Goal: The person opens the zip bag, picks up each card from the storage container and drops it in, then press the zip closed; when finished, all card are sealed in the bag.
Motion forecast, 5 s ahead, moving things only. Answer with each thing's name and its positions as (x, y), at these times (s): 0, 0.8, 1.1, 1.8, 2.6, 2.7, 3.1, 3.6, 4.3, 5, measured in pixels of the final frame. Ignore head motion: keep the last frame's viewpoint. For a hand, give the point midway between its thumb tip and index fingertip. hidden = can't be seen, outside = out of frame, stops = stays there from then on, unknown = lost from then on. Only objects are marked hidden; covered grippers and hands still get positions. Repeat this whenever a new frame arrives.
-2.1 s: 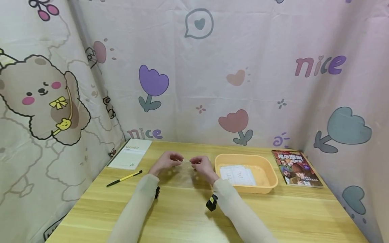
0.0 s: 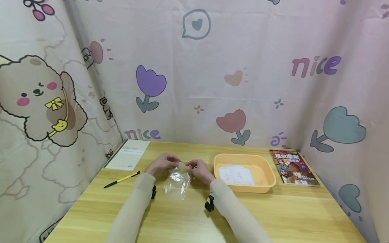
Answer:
clear zip bag: (178, 181) (186, 180) (190, 181) (199, 178) (199, 177) (199, 177) (200, 176) (202, 174) (205, 170) (207, 168)
left hand: (175, 165) (185, 162) (188, 163) (191, 160) (198, 164) (198, 164) (199, 158) (200, 158) (203, 158) (200, 158)
right hand: (183, 170) (191, 171) (194, 174) (200, 166) (201, 163) (201, 163) (201, 163) (200, 162) (203, 162) (208, 162)

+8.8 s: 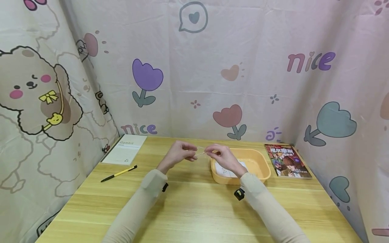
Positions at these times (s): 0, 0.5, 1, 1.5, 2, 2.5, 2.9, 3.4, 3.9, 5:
white paper card: (235, 168) (235, 168) (235, 168) (235, 168) (235, 168) (235, 168) (235, 168) (233, 167) (234, 165) (223, 149)
right hand: (202, 154) (204, 151) (212, 154) (218, 157) (225, 161) (233, 164) (233, 168) (233, 167) (232, 160) (225, 143)

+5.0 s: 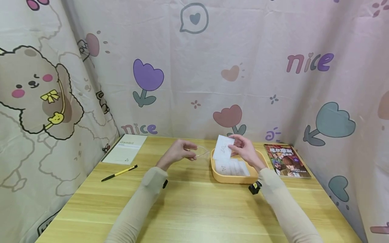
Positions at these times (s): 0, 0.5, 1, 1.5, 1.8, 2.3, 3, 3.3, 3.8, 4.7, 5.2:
white paper card: (224, 148) (220, 140) (214, 136) (209, 138) (207, 142) (204, 146) (201, 151) (200, 156) stops
right hand: (226, 142) (225, 136) (220, 133) (214, 135) (211, 137) (205, 142) (203, 146) (203, 146) (210, 147) (225, 157) (225, 164)

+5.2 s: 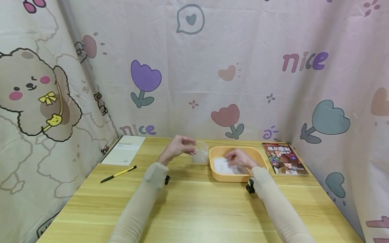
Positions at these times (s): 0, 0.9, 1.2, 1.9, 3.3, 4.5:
white paper card: (224, 165) (223, 165) (222, 164) (222, 159) (215, 138) (205, 135)
right hand: (223, 163) (222, 165) (222, 162) (223, 152) (220, 133) (210, 131)

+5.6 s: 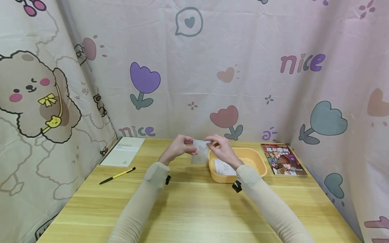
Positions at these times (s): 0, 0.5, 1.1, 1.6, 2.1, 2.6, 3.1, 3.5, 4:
white paper card: (202, 148) (199, 156) stops
right hand: (202, 143) (203, 145) (211, 147) (220, 155) (226, 161) (225, 165) (225, 166) (225, 166) (225, 161)

